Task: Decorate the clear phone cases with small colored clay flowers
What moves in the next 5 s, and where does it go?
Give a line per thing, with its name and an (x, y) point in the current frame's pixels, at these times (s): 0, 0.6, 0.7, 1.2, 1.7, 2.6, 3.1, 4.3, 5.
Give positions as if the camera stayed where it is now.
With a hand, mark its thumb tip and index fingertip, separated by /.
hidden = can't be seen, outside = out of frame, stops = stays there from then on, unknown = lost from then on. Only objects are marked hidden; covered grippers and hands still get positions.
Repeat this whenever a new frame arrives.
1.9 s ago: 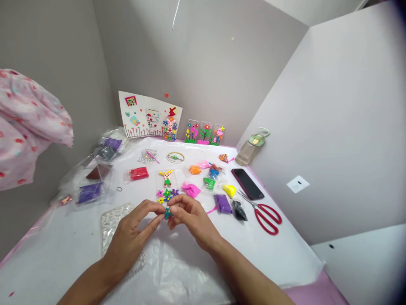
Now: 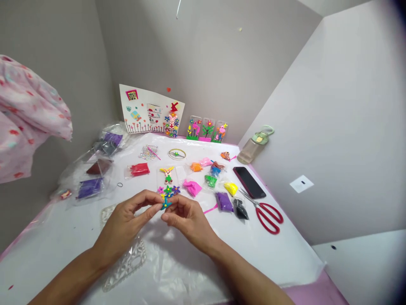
teal clay flower: (166, 204) (159, 190) (155, 178) (164, 182) stops
pink sculpting tool: (210, 209) (210, 209) (210, 209) (210, 209) (210, 209) (210, 209) (206, 211) (174, 162) (173, 168)
left hand: (162, 205)/(161, 206) (158, 189)/(156, 189) (155, 178)/(153, 178) (163, 178)/(164, 181) (162, 178)/(162, 183) (163, 180)/(163, 184) (152, 173)/(153, 176) (157, 181)/(161, 181) (156, 180)/(161, 180)
right hand: (159, 217)/(164, 212) (175, 199)/(173, 207) (184, 195)/(182, 207) (190, 180)/(191, 194) (191, 182)/(193, 198) (206, 173)/(206, 184) (216, 201)/(217, 208) (169, 163)/(171, 167) (167, 166)/(168, 174)

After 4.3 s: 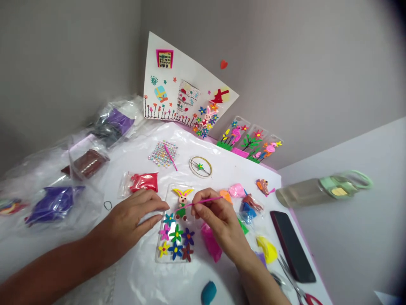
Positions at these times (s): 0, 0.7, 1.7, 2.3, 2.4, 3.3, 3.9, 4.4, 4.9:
pink sculpting tool: (202, 202) (194, 203) (193, 204) (192, 204) (194, 203) (186, 210) (184, 212) (183, 218) (187, 217)
right hand: (194, 203)/(192, 209) (187, 201)/(184, 212) (187, 200)/(182, 212) (187, 199)/(184, 212) (188, 199)/(185, 210) (183, 207)/(180, 216) (181, 210)/(178, 217) (179, 216)/(176, 224) (181, 214)/(177, 220)

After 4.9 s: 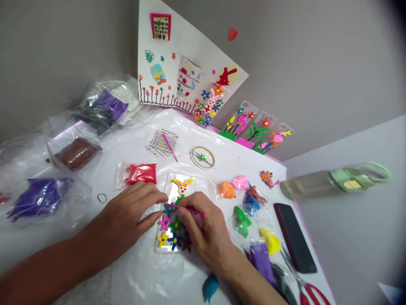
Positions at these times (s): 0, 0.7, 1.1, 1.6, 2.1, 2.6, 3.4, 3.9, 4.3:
pink sculpting tool: (188, 211) (186, 208) (185, 209) (197, 207) (196, 220) (194, 219) (191, 229) (184, 233) (183, 232)
left hand: (161, 206)/(169, 202) (152, 204)/(169, 201) (148, 205)/(169, 200) stops
right hand: (181, 208)/(177, 214) (184, 207)/(182, 214) (184, 209)/(180, 215) (197, 209)/(194, 213) (194, 219)/(187, 224) (195, 220)/(186, 224) (185, 229)/(184, 233) (184, 233)/(175, 235) (184, 232)/(173, 236)

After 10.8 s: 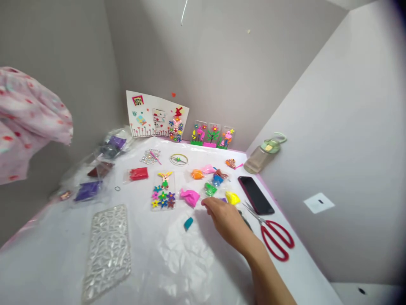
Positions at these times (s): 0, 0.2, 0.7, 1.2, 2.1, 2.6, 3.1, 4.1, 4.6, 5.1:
teal clay lump: (188, 224) (188, 224) (188, 222) (181, 227) (169, 234) (168, 238) (172, 230) (176, 241) stops
bag of blue clay: (218, 180) (218, 180) (218, 180) (218, 180) (218, 180) (218, 180) (218, 180) (213, 176) (169, 196) (163, 213)
bag of green clay: (210, 189) (210, 189) (210, 189) (210, 189) (210, 189) (205, 191) (203, 196) stops
right hand: (209, 208)/(201, 212) (210, 213)/(203, 218) (184, 231)/(183, 227) (167, 229)/(171, 222) (226, 183)/(222, 186) (209, 199)/(204, 196) (206, 194)/(206, 199) (216, 183)/(213, 184) (176, 210)/(175, 219) (163, 224)/(169, 203)

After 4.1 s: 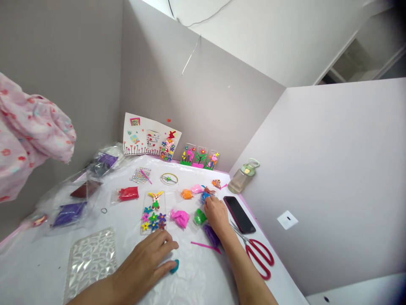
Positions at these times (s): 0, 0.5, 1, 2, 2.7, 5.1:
bag of blue clay: (206, 197) (174, 216) (169, 232) (176, 236) (179, 233) (206, 202)
left hand: (171, 258)/(180, 252) (168, 233)/(166, 233) (164, 226)/(163, 230) (165, 235)/(171, 231) (166, 237)/(164, 244) unknown
right hand: (208, 203)/(205, 205) (177, 231)/(176, 240) (166, 245)/(173, 223) (173, 234)/(175, 233) (174, 231)/(178, 229) (104, 287)/(93, 267)

